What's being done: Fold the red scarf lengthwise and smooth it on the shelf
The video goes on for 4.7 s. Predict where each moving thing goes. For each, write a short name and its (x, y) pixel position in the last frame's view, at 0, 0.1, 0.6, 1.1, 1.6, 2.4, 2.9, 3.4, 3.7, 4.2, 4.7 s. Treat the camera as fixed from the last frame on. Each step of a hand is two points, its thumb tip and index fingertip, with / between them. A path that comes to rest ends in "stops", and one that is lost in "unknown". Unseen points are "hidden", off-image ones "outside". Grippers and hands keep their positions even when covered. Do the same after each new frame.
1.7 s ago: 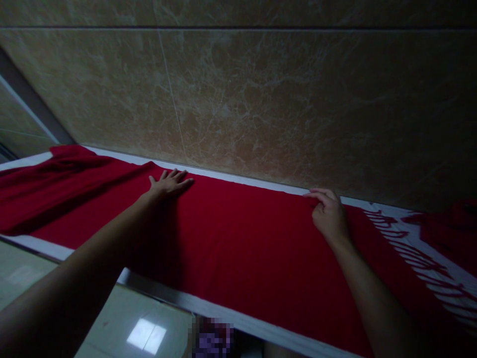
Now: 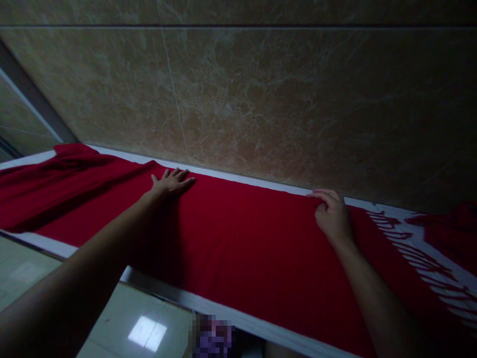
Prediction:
right hand: (318, 206)/(305, 198) (318, 206)/(306, 197) (318, 203)/(306, 197) (311, 192)/(310, 192) (311, 190)/(308, 204) (323, 196)/(337, 213) (334, 201)/(339, 207) (339, 200)/(337, 196) (339, 199)/(335, 196) (337, 198)/(330, 198) (327, 196)/(323, 190)

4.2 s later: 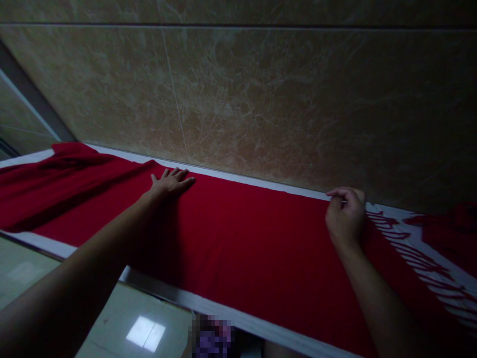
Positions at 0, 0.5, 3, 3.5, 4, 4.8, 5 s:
left hand: (194, 178)/(186, 170) (194, 180)/(186, 170) (194, 179)/(187, 173) (192, 176)/(186, 167) (245, 271)/(255, 230) (250, 273)/(258, 250) (251, 258)/(258, 261)
right hand: (336, 198)/(329, 197) (327, 195)/(323, 189) unknown

